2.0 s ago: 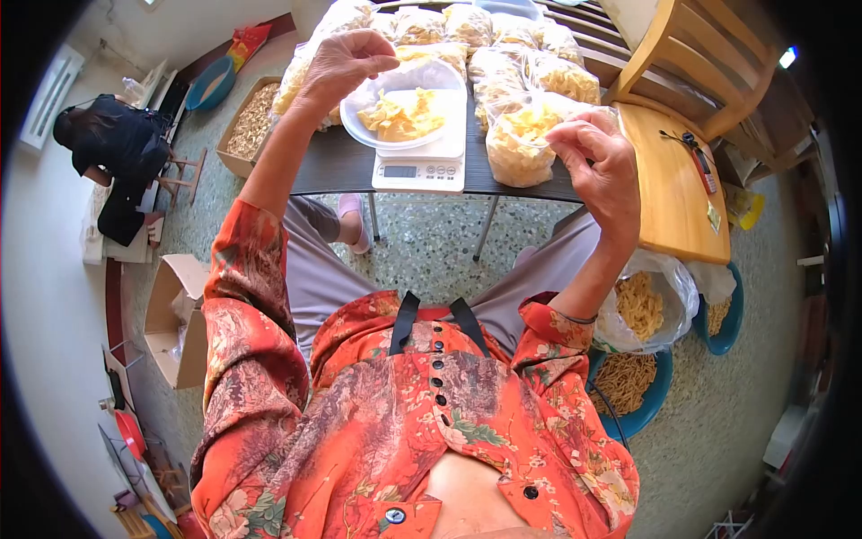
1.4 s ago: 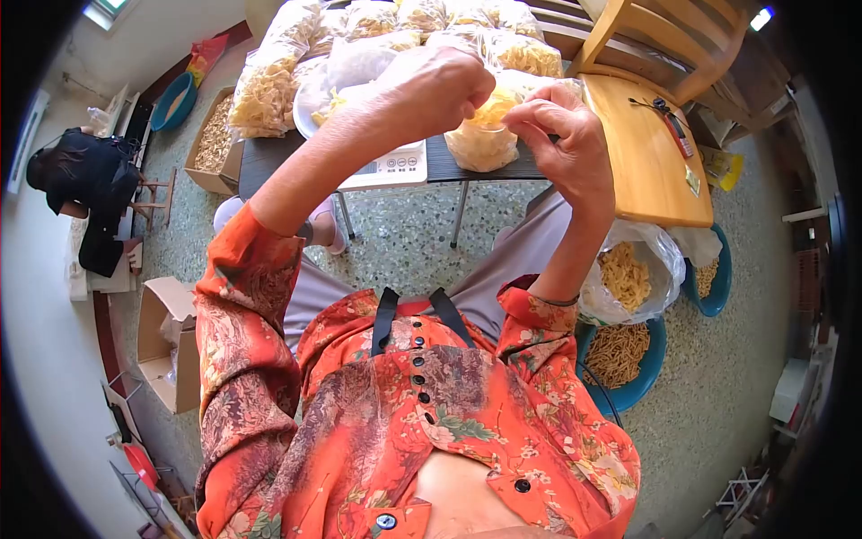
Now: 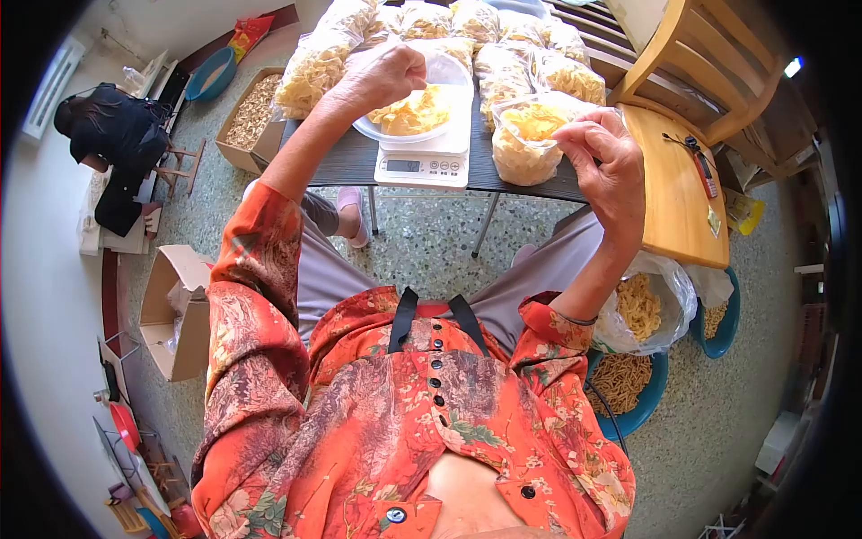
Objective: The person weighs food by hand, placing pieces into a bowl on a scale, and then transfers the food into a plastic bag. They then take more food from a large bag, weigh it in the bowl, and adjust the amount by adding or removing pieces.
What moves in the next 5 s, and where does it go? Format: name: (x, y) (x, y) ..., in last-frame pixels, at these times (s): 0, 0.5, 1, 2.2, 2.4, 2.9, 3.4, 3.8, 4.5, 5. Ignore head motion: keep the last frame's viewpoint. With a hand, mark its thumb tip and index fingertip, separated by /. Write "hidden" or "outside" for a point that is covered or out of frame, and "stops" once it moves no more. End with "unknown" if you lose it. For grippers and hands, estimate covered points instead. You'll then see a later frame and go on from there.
pinch of yellow food strips: hidden (424, 94) (411, 68) hidden hidden hidden hidden hidden hidden hidden
long yellow food strip: hidden hidden hidden hidden hidden (417, 95) (419, 69) (537, 109) hidden hidden
left hand: (419, 84)/(413, 76) (422, 92)/(419, 82) (403, 53)/(400, 49) (526, 137)/(532, 121) (435, 61)/(439, 52) (408, 78)/(420, 78) (398, 65)/(394, 63) (510, 86)/(501, 84) (535, 120)/(534, 117) (554, 147)/(561, 120)

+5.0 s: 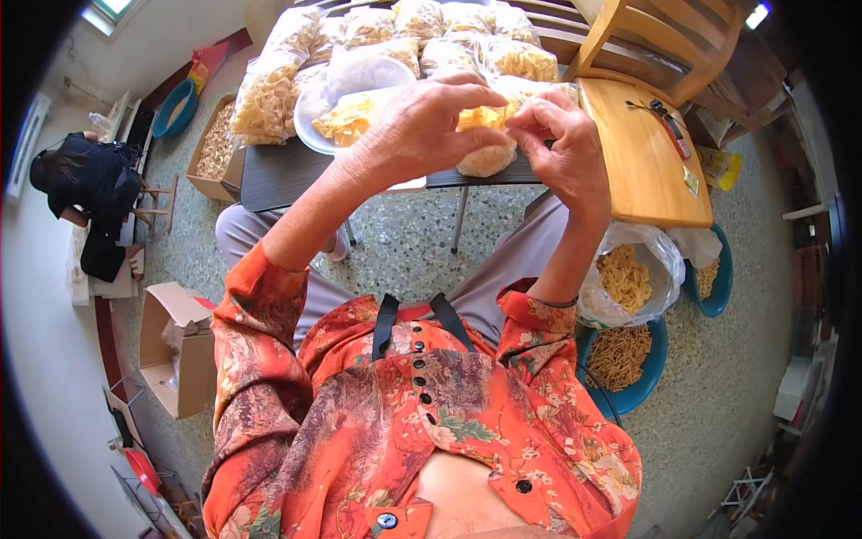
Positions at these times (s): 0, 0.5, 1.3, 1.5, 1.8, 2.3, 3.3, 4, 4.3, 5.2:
clear zip bag of yellow food strips: (488, 139) (487, 142) (485, 128) (483, 131) (479, 129) (475, 130) (499, 136) (507, 140) (501, 139) (495, 138)
pinch of yellow food strips: hidden hidden hidden hidden (356, 116) (343, 86) hidden hidden hidden hidden
left hand: (499, 135)/(503, 106) (489, 140)/(495, 127) (348, 124)/(342, 115) (349, 124)/(345, 117) (341, 112)/(342, 108) (338, 89)/(337, 89) (491, 144)/(499, 110) (501, 160)/(505, 128) (498, 162)/(502, 138) (482, 115)/(493, 104)
right hand: (519, 129)/(519, 123) (520, 134)/(520, 127) (527, 117)/(529, 114) (527, 117)/(529, 111) (520, 117)/(525, 112) (514, 117)/(516, 112) (523, 119)/(527, 113) (541, 124)/(542, 122) (534, 126)/(538, 122) (539, 116)/(543, 115)

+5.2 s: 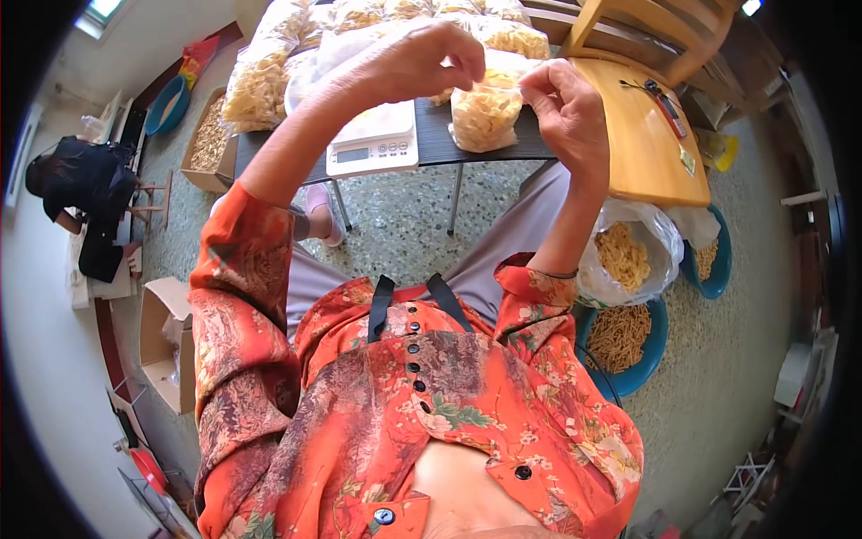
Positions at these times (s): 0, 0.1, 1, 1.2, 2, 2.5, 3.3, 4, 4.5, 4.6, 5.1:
clear zip bag of yellow food strips: (485, 110) (487, 109) (472, 103) (470, 102) (470, 104) (472, 106) (468, 111) (472, 104) (477, 107) (477, 107) (469, 110)
pinch of yellow food strips: hidden hidden hidden (347, 93) (343, 72) (468, 61) hidden hidden hidden hidden hidden
pinch of yellow food strips: hidden hidden hidden hidden hidden hidden (356, 89) (385, 33) (471, 57) hidden hidden
left hand: (470, 87)/(481, 76) (470, 80)/(468, 75) (333, 76)/(330, 73) (349, 87)/(340, 77) (350, 42)/(349, 43) (464, 45)/(459, 35) (352, 92)/(348, 86) (377, 22)/(379, 21) (465, 45)/(470, 41) (476, 64)/(478, 59) (486, 95)/(501, 59)
right hand: (529, 87)/(533, 86) (528, 88)/(532, 86) (509, 91)/(514, 83) (508, 91)/(512, 85) (507, 91)/(510, 84) (507, 92)/(508, 86) (503, 93)/(505, 85) (506, 90)/(507, 84) stops

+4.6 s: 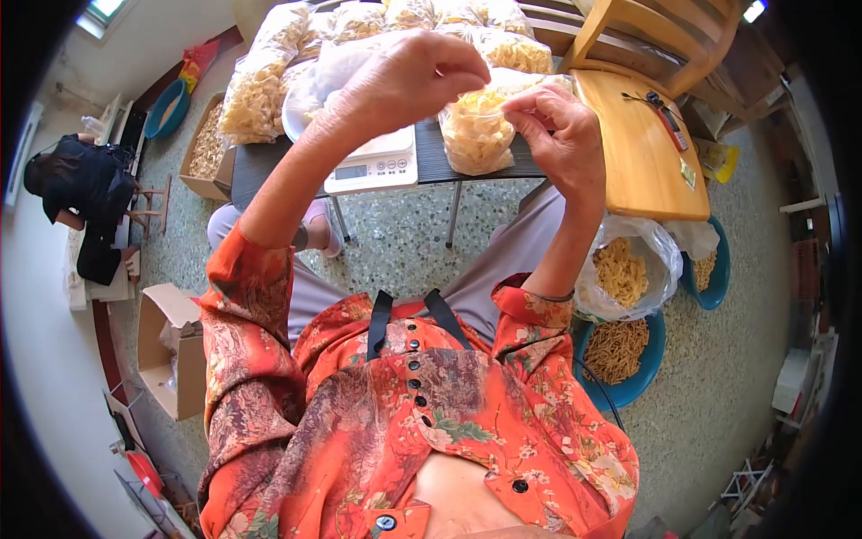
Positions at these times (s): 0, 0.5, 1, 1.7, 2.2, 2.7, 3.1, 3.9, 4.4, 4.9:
pinch of yellow food strips: hidden hidden hidden (359, 96) (486, 97) hidden hidden hidden hidden hidden
pinch of yellow food strips: hidden hidden hidden hidden hidden hidden hidden (348, 116) (467, 94) hidden
left hand: (479, 86)/(480, 80) (488, 119)/(504, 82) (359, 99)/(367, 83) (353, 84)/(354, 83) (480, 93)/(481, 80) (487, 155)/(498, 107) (379, 52)/(379, 49) (338, 95)/(343, 88) (462, 83)/(458, 74) (327, 123)/(333, 102)

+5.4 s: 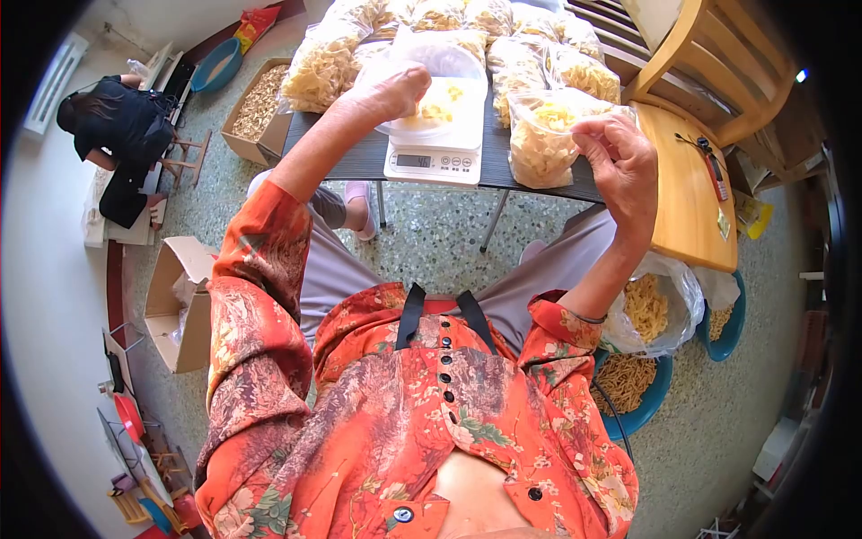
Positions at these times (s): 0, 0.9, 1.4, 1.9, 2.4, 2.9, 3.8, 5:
pinch of yellow food strips: (426, 105) (532, 88) (557, 112) hidden hidden hidden hidden hidden
pinch of yellow food strips: hidden hidden hidden hidden hidden (435, 109) (498, 89) (561, 104)
left hand: (408, 106)/(411, 97) (525, 68)/(526, 75) (574, 98)/(558, 92) (553, 148)/(571, 130) (512, 75)/(514, 72) (430, 113)/(422, 88) (486, 74)/(482, 69) (565, 91)/(569, 86)

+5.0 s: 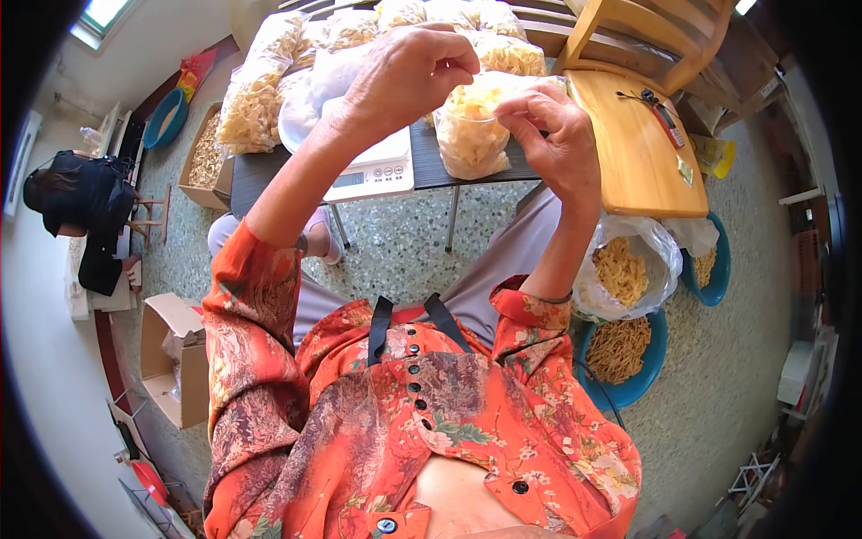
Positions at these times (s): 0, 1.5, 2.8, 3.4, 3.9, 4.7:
left hand: (467, 78)/(471, 71) (366, 106)/(367, 96) (391, 80)/(385, 71) (374, 127)/(361, 106) (359, 116)/(361, 113) (453, 91)/(451, 93)
right hand: (505, 118)/(504, 111) (495, 119)/(496, 111) stops

